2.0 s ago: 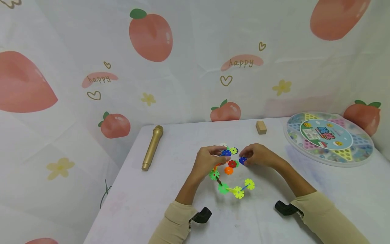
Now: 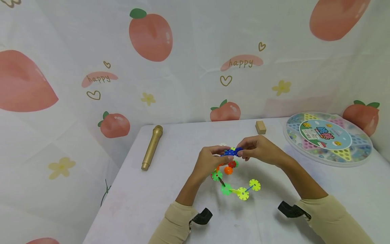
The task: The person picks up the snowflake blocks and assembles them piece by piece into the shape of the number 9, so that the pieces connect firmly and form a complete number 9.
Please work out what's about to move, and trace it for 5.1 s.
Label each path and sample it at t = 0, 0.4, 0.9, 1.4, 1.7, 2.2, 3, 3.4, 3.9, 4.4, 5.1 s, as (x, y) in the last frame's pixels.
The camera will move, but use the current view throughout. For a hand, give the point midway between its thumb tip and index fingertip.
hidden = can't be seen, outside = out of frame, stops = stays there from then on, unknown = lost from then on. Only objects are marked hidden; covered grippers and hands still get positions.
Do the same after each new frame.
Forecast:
multicolored snowflake block chain: (225, 187) (226, 187) (225, 187) (229, 184) (232, 183) (229, 187) (221, 184) (222, 185) (222, 185) (222, 186) (224, 189)
dark blue snowflake block: (237, 151) (236, 151) (233, 151) (232, 149) (232, 148) (231, 151) (222, 149) (223, 150) (224, 150) (225, 151) (228, 153)
red snowflake block: (232, 164) (232, 164) (232, 164) (232, 164) (232, 164) (232, 164) (232, 164) (232, 165) (235, 167) (237, 164) (238, 153)
left hand: (231, 154) (230, 153) (229, 152) (230, 150) (230, 150) (229, 152) (219, 150) (219, 151) (221, 151) (223, 152) (226, 154)
right hand: (236, 154) (235, 155) (232, 154) (233, 150) (234, 150) (230, 154) (230, 163) (230, 167) (232, 170) (235, 166) (237, 153)

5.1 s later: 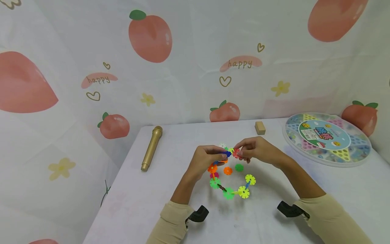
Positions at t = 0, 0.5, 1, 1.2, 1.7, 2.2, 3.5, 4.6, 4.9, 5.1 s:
multicolored snowflake block chain: (223, 189) (223, 189) (224, 189) (225, 190) (225, 191) (238, 185) (235, 190) stops
red snowflake block: (237, 154) (237, 154) (235, 154) (237, 156) (237, 156) (229, 149) stops
green snowflake block: (239, 167) (239, 167) (239, 167) (239, 167) (239, 167) (239, 167) (239, 168) (237, 155) (237, 152) (236, 150)
right hand: (236, 153) (235, 153) (234, 153) (234, 154) (233, 154) (237, 149) (237, 168) (238, 157) (238, 153) (239, 152)

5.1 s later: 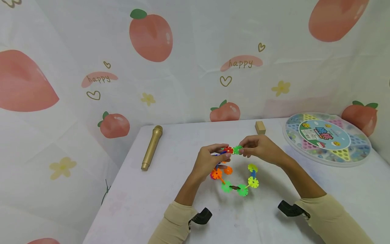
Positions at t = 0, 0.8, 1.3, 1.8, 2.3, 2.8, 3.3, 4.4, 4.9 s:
multicolored snowflake block chain: (235, 188) (236, 187) (237, 187) (242, 189) (243, 192) (237, 190) stops
green snowflake block: (238, 150) (235, 151) (233, 151) (233, 151) (232, 154) (230, 152) stops
right hand: (239, 151) (236, 153) (234, 154) (234, 154) (232, 157) (235, 153) (236, 150) (231, 152) (234, 153)

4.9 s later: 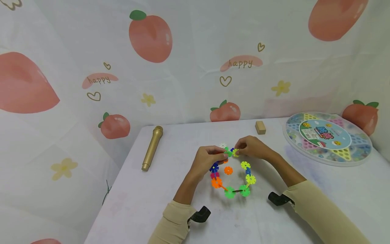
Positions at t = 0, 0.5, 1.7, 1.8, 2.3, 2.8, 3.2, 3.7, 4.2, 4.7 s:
multicolored snowflake block chain: (238, 191) (239, 191) (238, 191) (238, 191) (238, 194) (242, 191) (242, 195) (238, 194) (231, 192) (230, 189)
green snowflake block: (229, 152) (229, 153) (228, 153) (228, 153) (230, 155) (227, 152) (227, 157) (222, 156) (214, 152) (212, 151)
yellow snowflake block: (236, 153) (237, 152) (235, 155) (235, 155) (235, 157) (235, 154) (233, 156) (228, 154) (221, 150) (218, 150)
left hand: (226, 154) (226, 153) (227, 155) (228, 155) (229, 157) (229, 153) (234, 156) (228, 156) (221, 151) (218, 151)
right hand: (234, 153) (236, 152) (235, 153) (234, 153) (233, 154) (235, 150) (232, 151) (235, 148) (233, 162) (226, 169)

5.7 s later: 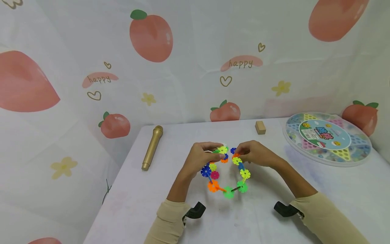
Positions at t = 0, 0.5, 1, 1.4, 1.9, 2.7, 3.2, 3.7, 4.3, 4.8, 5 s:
multicolored snowflake block chain: (236, 189) (241, 189) (244, 189) (245, 189) (247, 190) (252, 183) stops
orange snowflake block: (236, 154) (238, 147) (236, 149) (235, 149) (235, 151) (234, 148) (231, 146) (230, 145) (230, 145) stops
right hand: (235, 158) (237, 149) (235, 151) (234, 152) (234, 153) (233, 151) (235, 155) (237, 157) (239, 150) stops

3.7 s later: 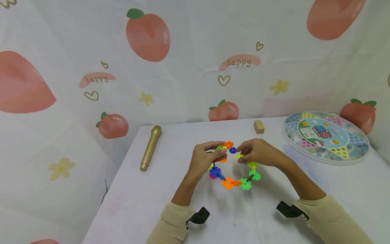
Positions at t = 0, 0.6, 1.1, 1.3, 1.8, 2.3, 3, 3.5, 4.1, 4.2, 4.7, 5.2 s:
multicolored snowflake block chain: (250, 179) (249, 178) (249, 179) (249, 180) (246, 179) (245, 180) (249, 181) (249, 175) (230, 186) (231, 188) (225, 190) (213, 190)
green snowflake block: (218, 149) (218, 149) (220, 150) (220, 150) hidden hidden hidden (220, 149) (223, 149) (224, 150) (227, 150) (228, 156)
yellow snowflake block: (221, 147) (222, 147) (224, 149) (224, 150) hidden hidden (223, 149) (225, 145) (230, 148) (231, 150) (233, 152) (235, 159)
orange snowflake block: (229, 145) (228, 145) (230, 148) (230, 148) (228, 147) (228, 150) (231, 150) (232, 145) (237, 152) (238, 154) (240, 158) (238, 166)
left hand: (224, 147) (224, 147) (226, 149) (227, 149) (224, 147) (226, 150) (227, 149) (224, 146) (223, 148) (224, 150) (225, 150) (221, 154)
right hand: (235, 157) (237, 150) (237, 149) (236, 150) (234, 150) (232, 153) (232, 153) (236, 147) (233, 147) (233, 147) (234, 149) (235, 157)

